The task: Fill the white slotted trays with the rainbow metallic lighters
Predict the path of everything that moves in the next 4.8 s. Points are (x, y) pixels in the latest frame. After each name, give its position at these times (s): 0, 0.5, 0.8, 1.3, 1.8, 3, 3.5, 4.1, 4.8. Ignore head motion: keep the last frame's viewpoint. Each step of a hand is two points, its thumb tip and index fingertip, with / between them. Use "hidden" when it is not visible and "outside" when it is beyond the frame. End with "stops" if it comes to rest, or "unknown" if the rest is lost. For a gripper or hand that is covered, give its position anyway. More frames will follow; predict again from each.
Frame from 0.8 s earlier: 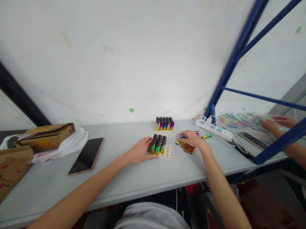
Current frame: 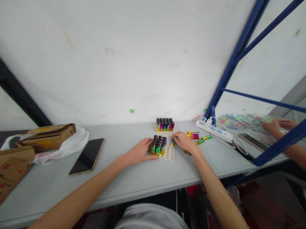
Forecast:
blue metallic lighter: (174, 141) (173, 138) (177, 129) (175, 133) (177, 133) (166, 149) (163, 152) stops
green metallic lighter: (199, 142) (199, 142) (199, 142) (199, 142) (199, 142) (199, 142) (199, 142) (199, 142) (202, 148)
right hand: (173, 137)/(171, 138) (172, 139)/(172, 134) (173, 129)/(174, 131) (172, 124)/(175, 136) (173, 126)/(176, 136) (165, 146)/(167, 145) (163, 152)/(168, 148) (162, 149)/(171, 149) (192, 135)/(189, 133)

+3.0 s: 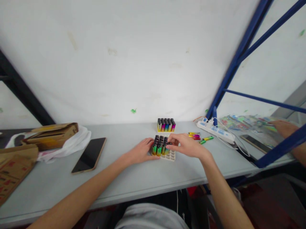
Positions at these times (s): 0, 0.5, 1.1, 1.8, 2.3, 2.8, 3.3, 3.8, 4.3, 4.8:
gold metallic lighter: (195, 133) (195, 133) (195, 133) (192, 134) (188, 128) (174, 134) (173, 134) (172, 134) (171, 134) (171, 142)
red metallic lighter: (195, 139) (195, 139) (195, 139) (196, 143) (197, 145) (200, 146) stops
green metallic lighter: (202, 142) (202, 142) (202, 142) (204, 148) (205, 152) (208, 151) stops
right hand: (167, 146)/(169, 145) (165, 152)/(170, 149) (163, 149)/(173, 150) (193, 135)/(190, 134) (188, 127)/(186, 127) (173, 126)/(170, 132) (168, 131)/(173, 140) (167, 131)/(172, 140) (168, 130)/(169, 136) (170, 140)/(172, 146)

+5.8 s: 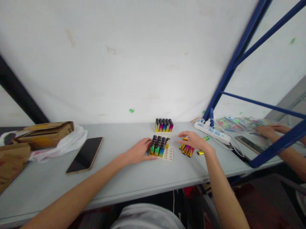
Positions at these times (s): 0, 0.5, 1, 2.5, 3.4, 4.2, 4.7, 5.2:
purple metallic lighter: hidden hidden (184, 138) (175, 133) (175, 128) (169, 145) stops
right hand: (178, 142)/(178, 138) (178, 144)/(179, 137) (184, 139)/(182, 139) (170, 131)/(173, 138) (172, 126)/(170, 130) (169, 144)/(170, 145) (169, 144)/(170, 145) (167, 151)/(168, 150)

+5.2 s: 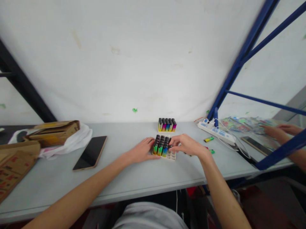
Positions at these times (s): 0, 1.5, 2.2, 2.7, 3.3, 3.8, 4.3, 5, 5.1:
red metallic lighter: (201, 147) (201, 147) (201, 147) (201, 147) (201, 147) (184, 139) (185, 134) (180, 132) (180, 130)
green metallic lighter: hidden (186, 144) (186, 144) (184, 146) (176, 141) stops
green metallic lighter: (210, 152) (210, 152) (210, 152) (194, 152) (188, 146) (188, 146) (188, 146) hidden hidden
green metallic lighter: (209, 139) hidden (202, 138) (189, 138) (174, 135) stops
pink and gold metallic lighter: hidden (189, 149) (189, 149) (188, 149) (180, 144) stops
right hand: (169, 151)/(171, 149) (199, 137)/(199, 135) (198, 138)/(195, 137) (188, 144)/(187, 137) (184, 130)/(180, 130) (184, 140)/(184, 140) (185, 132)/(186, 129) (179, 125)/(178, 131) (178, 126)/(179, 134)

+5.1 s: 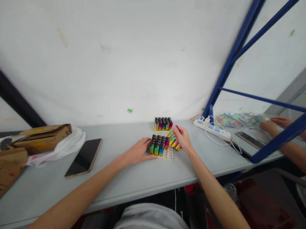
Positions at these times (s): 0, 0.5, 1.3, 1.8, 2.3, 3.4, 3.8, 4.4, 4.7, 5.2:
red metallic lighter: (176, 130) (177, 132) (172, 132) (168, 146) (167, 147) (165, 148) (165, 148) (164, 144) stops
green metallic lighter: (172, 141) (172, 141) (172, 141) hidden hidden (171, 137) (174, 131) (175, 129) (177, 131) (176, 132)
right hand: (173, 125)/(175, 133) (170, 129)/(175, 137) (169, 131)/(169, 135) (168, 146)/(168, 146) (167, 148)/(172, 151) (169, 141)/(168, 133) (170, 130)/(169, 127) (171, 126)/(171, 134) (172, 129)/(175, 136) (171, 129)/(174, 137)

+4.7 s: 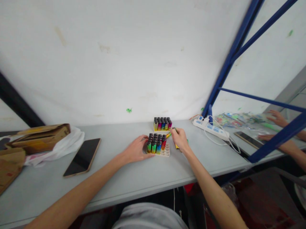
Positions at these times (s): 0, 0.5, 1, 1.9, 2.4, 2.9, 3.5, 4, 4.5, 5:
green metallic lighter: (176, 131) (175, 132) (174, 127) (165, 147) stops
green metallic lighter: hidden hidden hidden hidden (186, 147) (187, 145) (183, 128) (174, 131) (173, 132) (173, 127)
right hand: (171, 129)/(174, 136) (170, 129)/(173, 137) (170, 125)/(169, 131) (165, 148)/(170, 153) (169, 143)/(175, 146) (184, 140)/(185, 139) (178, 127)/(179, 129) (167, 128)/(172, 137) (166, 129)/(170, 138) (168, 125)/(166, 130)

